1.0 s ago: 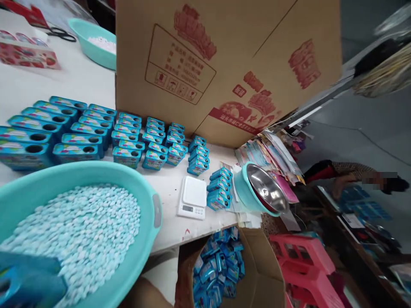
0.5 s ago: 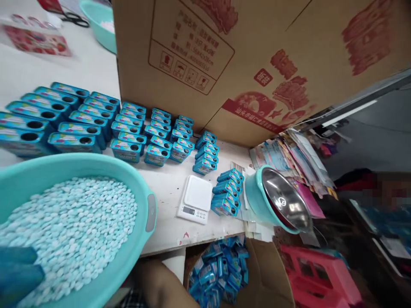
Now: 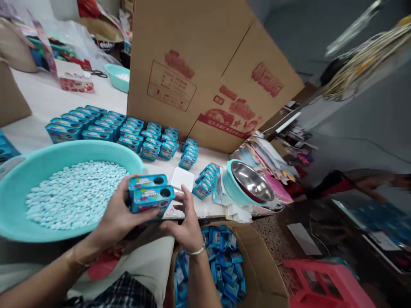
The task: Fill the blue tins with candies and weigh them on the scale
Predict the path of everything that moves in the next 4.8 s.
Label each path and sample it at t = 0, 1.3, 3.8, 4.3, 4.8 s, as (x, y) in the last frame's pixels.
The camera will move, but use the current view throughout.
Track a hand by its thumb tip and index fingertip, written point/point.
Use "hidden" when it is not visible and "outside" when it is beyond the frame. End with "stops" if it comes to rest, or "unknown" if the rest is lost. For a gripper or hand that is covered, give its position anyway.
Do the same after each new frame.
blue candy tin: (148, 182) (184, 171) (166, 174) stops
blue candy tin: (152, 199) hidden (129, 232) (180, 217) (193, 198)
right hand: (155, 222)/(173, 188) (181, 170)/(182, 167) (161, 173)/(156, 179) (178, 215)/(183, 209) (198, 197)/(203, 194)

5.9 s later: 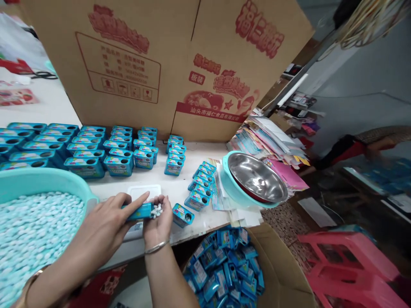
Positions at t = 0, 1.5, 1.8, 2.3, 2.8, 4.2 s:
blue candy tin: (141, 210) (146, 195) (146, 195) (146, 195) (153, 190) (194, 158)
left hand: (130, 211)/(148, 195) (113, 270)/(119, 252) (118, 273)/(126, 265) (132, 256)/(135, 239) (150, 192)/(155, 184) (179, 215)/(183, 214)
right hand: (164, 193)/(162, 197) (215, 193)/(217, 198) (217, 207)/(221, 211) (180, 173)/(180, 181) (211, 177)/(206, 186) (226, 216)/(223, 218)

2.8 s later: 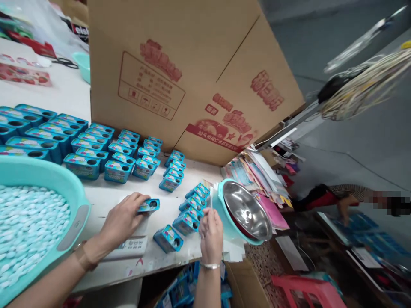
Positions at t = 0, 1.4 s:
blue candy tin: (148, 206) (194, 180)
left hand: (145, 207)/(151, 200) (168, 239)/(172, 238)
right hand: (212, 207)/(204, 213) (217, 249)/(213, 250)

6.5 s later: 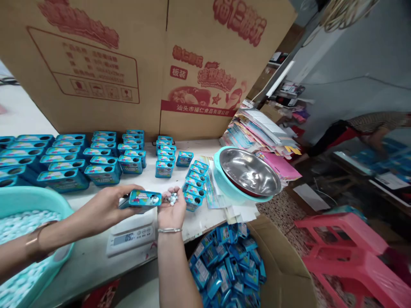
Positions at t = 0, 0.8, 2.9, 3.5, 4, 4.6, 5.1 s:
blue candy tin: (144, 199) (189, 156) (183, 162) stops
blue candy tin: (201, 166) (201, 166) (163, 181) (131, 202) (129, 204) (137, 202) (138, 201)
left hand: (142, 206)/(145, 195) (190, 158)/(186, 152) (163, 183)/(173, 167) (128, 215)/(135, 166) (101, 217)/(107, 185) (126, 210)/(134, 199) (124, 203)/(143, 194)

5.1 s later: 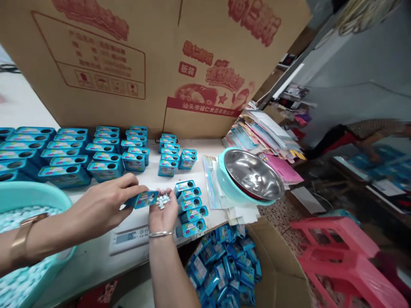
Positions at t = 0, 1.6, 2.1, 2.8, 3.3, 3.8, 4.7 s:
blue candy tin: (143, 199) (191, 167) stops
blue candy tin: (185, 187) hidden (167, 182) (135, 201) (135, 201) (140, 198) (145, 197)

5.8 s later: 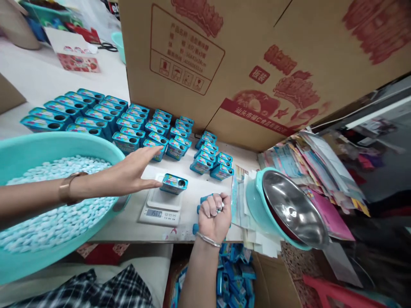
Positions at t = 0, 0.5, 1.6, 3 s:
left hand: (163, 183)/(163, 149) (164, 191)/(174, 168) unknown
right hand: (227, 193)/(223, 199) (221, 182)/(212, 195) (282, 238)/(263, 240) unknown

